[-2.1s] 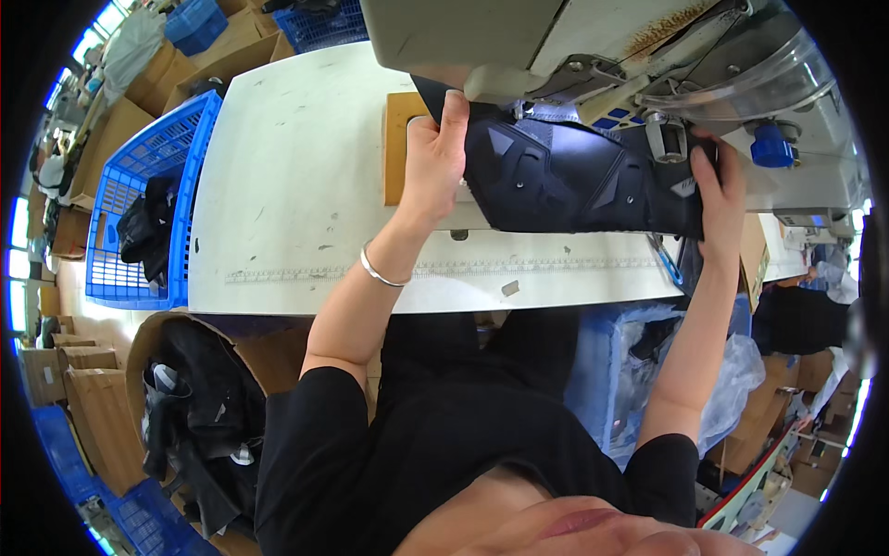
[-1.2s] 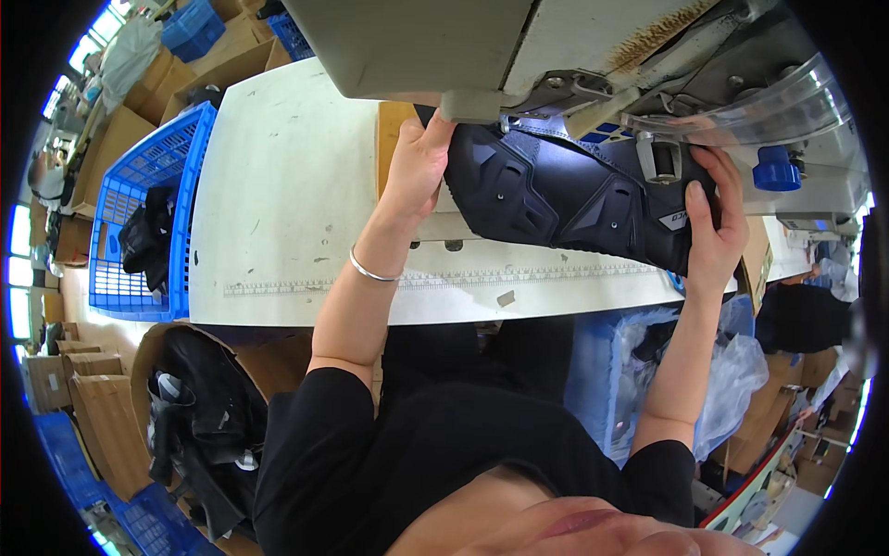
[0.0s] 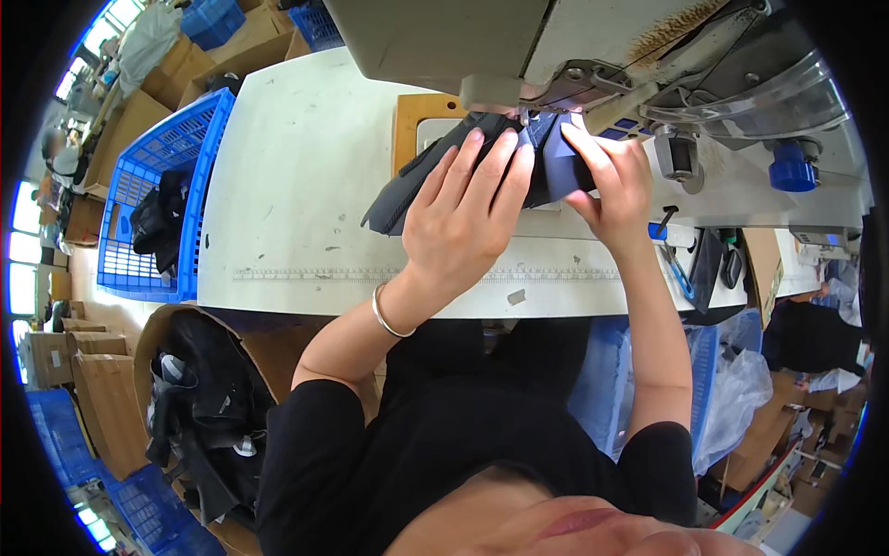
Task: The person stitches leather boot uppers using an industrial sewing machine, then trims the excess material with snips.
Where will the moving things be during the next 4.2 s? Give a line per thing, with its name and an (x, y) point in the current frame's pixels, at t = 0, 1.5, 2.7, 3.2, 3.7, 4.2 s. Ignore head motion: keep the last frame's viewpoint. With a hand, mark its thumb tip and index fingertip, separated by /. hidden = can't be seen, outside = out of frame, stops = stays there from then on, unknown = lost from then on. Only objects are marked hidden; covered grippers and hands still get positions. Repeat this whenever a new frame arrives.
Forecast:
left hand: (502, 174)/(516, 152) (512, 175)/(521, 151) (510, 166)/(516, 150) (510, 165)/(517, 150) (510, 160)/(517, 146) (496, 156)/(516, 148)
right hand: (557, 193)/(573, 135) (630, 126)/(604, 136) (631, 139)/(613, 128) (635, 135)/(611, 136) (634, 132)/(611, 127) (632, 127)/(609, 128)

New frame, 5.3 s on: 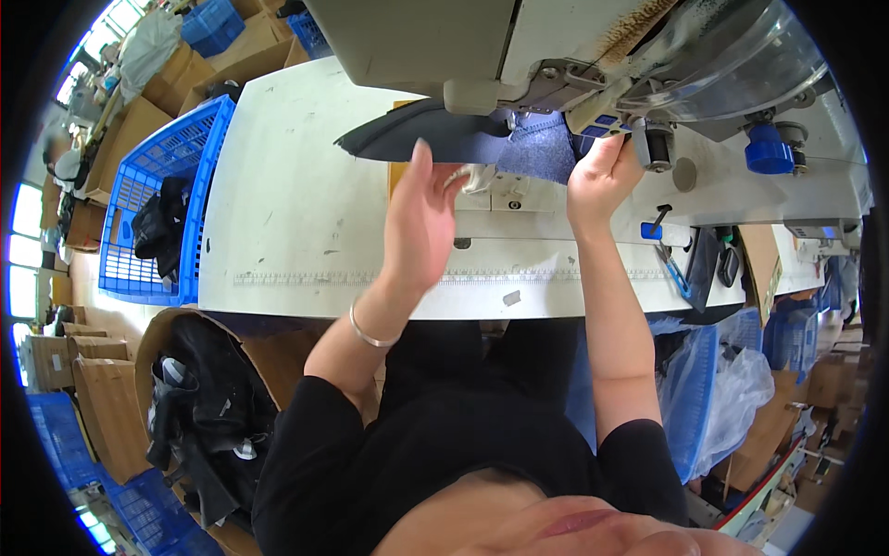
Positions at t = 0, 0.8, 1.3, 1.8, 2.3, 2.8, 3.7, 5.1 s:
black leather boot upper: (493, 142) (296, 200) (359, 257) (358, 262) (362, 267) (374, 271) (404, 337) (494, 326)
blue-handled thread snips: (675, 272) (675, 272) (675, 272) (675, 272) (675, 272) (675, 272) (673, 274) (546, 336)
left hand: (426, 156)/(448, 138) (281, 263)/(268, 232) (342, 322)/(336, 291) (334, 328)/(333, 293) (337, 330)/(336, 295) (345, 332)/(339, 297) (315, 399)/(320, 366) (464, 370)/(467, 344)
right hand: (597, 137)/(594, 125) (442, 258)/(390, 265) (394, 300)/(377, 271) (375, 305)/(383, 273) (378, 307)/(383, 291) (390, 319)/(397, 303) (666, 276)/(678, 261) (521, 353)/(530, 302)

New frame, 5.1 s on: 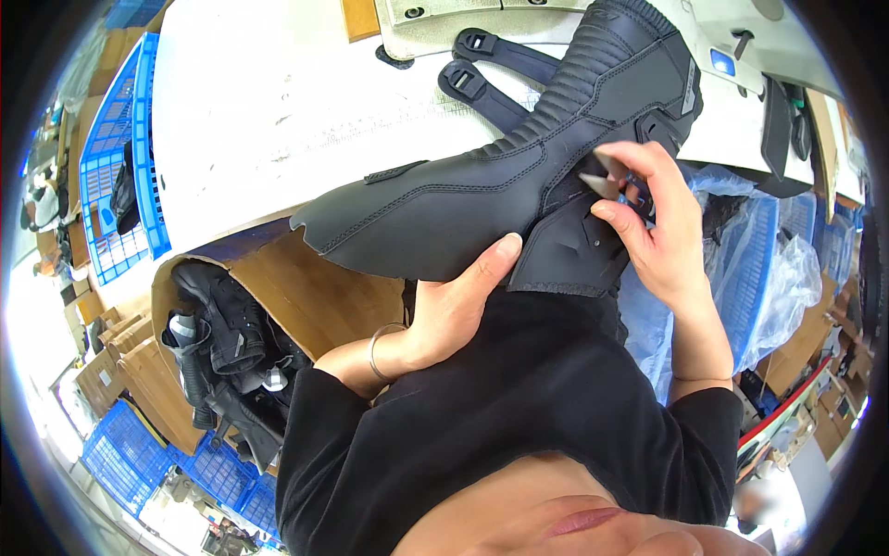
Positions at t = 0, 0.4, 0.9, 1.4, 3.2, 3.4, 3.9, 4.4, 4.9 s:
black leather boot upper: (535, 174) (535, 171) (529, 168) (546, 171) (556, 166) stops
blue-handled thread snips: (621, 186) (601, 193) (577, 268) (645, 326) (606, 187) stops
left hand: (498, 245)/(497, 204) (484, 228)/(474, 181) (493, 227)/(488, 189) (513, 209)/(508, 177) (510, 196)/(516, 166) (509, 194)/(513, 164) (511, 197)/(514, 169) stops
right hand: (583, 214)/(591, 131) (595, 217)/(593, 166) (552, 309)/(529, 245) (628, 312)/(658, 301) (620, 211)/(610, 175) (614, 204)/(607, 171) (607, 211)/(606, 171) (606, 212)/(593, 177) (620, 215)/(607, 175)

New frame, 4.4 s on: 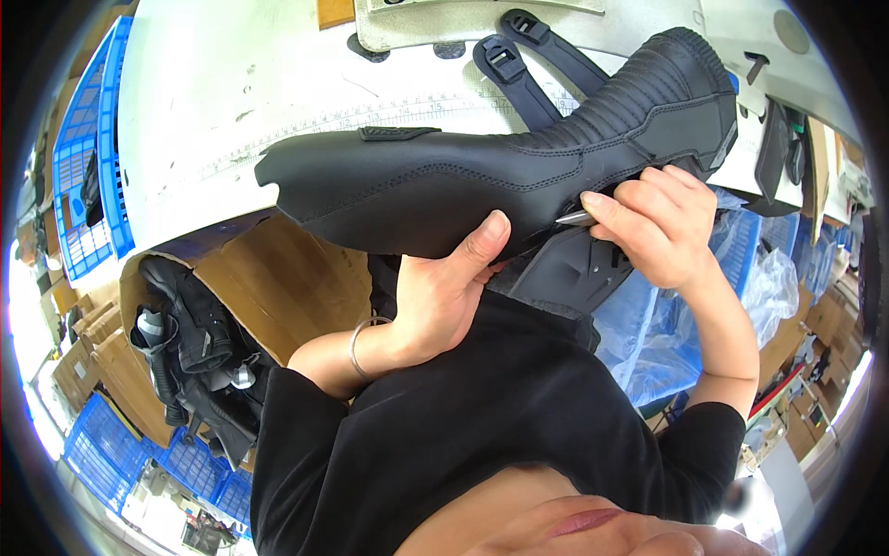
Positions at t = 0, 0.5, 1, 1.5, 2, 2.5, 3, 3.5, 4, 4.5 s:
blue-handled thread snips: (590, 217) (594, 217) (596, 216) (593, 216) (591, 213) (593, 215) (591, 215) (590, 214) (642, 187) (615, 200)
left hand: (493, 215)/(491, 184) (493, 220)/(498, 187) (493, 216)/(496, 178) (491, 215)/(494, 176) (497, 214)/(500, 189) (498, 214)/(499, 189) (499, 214)/(499, 192) (501, 214)/(504, 194) (497, 204)/(494, 167) (492, 201)/(493, 163)
right hand: (591, 232)/(582, 196) (606, 237)/(598, 197) (611, 237)/(602, 197) (611, 233)/(600, 201) (598, 223)/(596, 195) (615, 230)/(598, 202) (603, 224)/(595, 199) (600, 230)/(594, 202) (622, 210)/(635, 165) (607, 222)/(612, 173)

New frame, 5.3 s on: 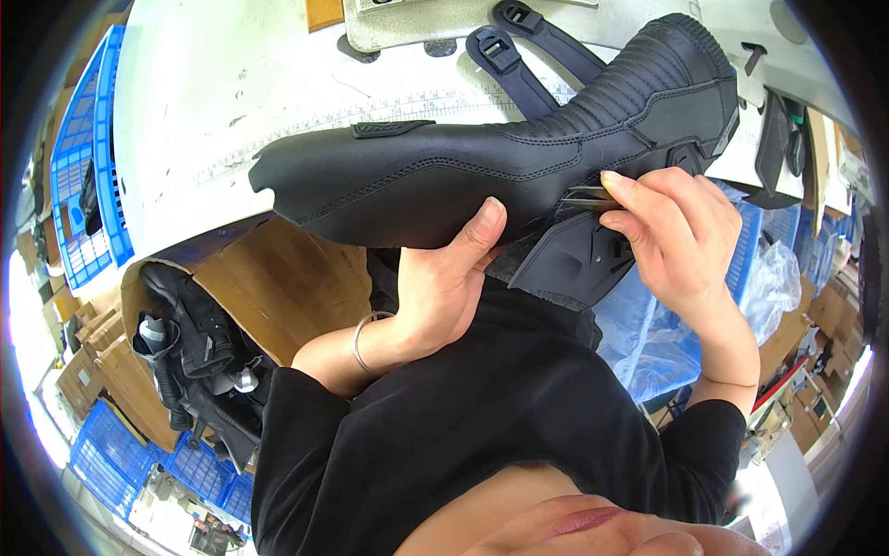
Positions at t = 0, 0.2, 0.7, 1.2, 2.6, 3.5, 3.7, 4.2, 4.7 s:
black leather boot upper: (535, 170) (535, 169) (537, 172) (534, 171) (536, 169) (545, 183) (542, 188) (573, 182) (570, 182)
blue-handled thread snips: (604, 199) (600, 200) (644, 192) (610, 199) (613, 199) (637, 181) (634, 156) (653, 174) (597, 207)
left hand: (486, 201)/(484, 156) (487, 200)/(482, 154) (487, 203)/(477, 156) (487, 204)/(479, 157) (493, 201)/(486, 153) (463, 286)/(472, 253) (428, 331)/(446, 306) (523, 218)/(552, 201) (512, 193)/(548, 194)
right hand: (604, 217)/(606, 173) (603, 218)/(605, 178) (598, 211)/(615, 172) (599, 221)/(610, 180) (593, 215)/(604, 174) (612, 201)/(622, 153) (611, 178)/(626, 120) (630, 194)/(656, 146) (606, 227)/(627, 200)

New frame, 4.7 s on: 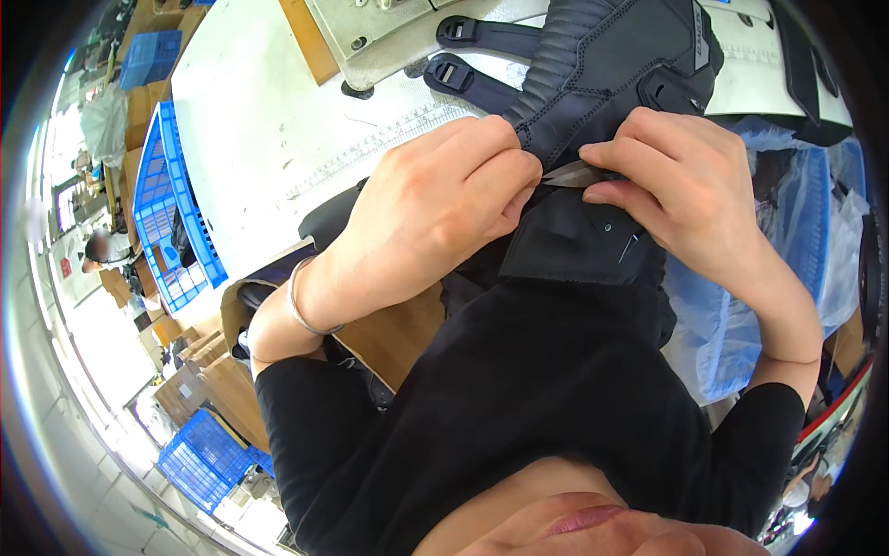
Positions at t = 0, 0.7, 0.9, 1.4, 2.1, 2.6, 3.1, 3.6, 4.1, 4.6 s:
black leather boot upper: (553, 156) (551, 155) (552, 155) (549, 149) (550, 152) (536, 156) (544, 155) (568, 147) (551, 149) (545, 124)
blue-handled thread snips: (589, 174) (581, 179) (579, 177) (607, 165) (576, 174) (595, 233) (652, 282) (674, 281) (635, 290) (610, 212)
left hand: (499, 179)/(522, 172) (498, 179)/(521, 171) (496, 177)/(522, 170) (498, 176)/(516, 167) (501, 175)/(522, 171) (480, 113)/(497, 107) (488, 159)/(502, 148) (530, 193)/(537, 181) (514, 176)/(524, 157) (507, 133)/(511, 90)
right hand: (608, 193)/(615, 158) (592, 201)/(598, 159) (588, 197)/(598, 159) (613, 180)/(621, 148) (591, 188)/(599, 156) (581, 282)/(568, 181) (619, 245)/(631, 206) (631, 263)/(659, 227) (594, 262)/(594, 238) (569, 270)/(555, 156)

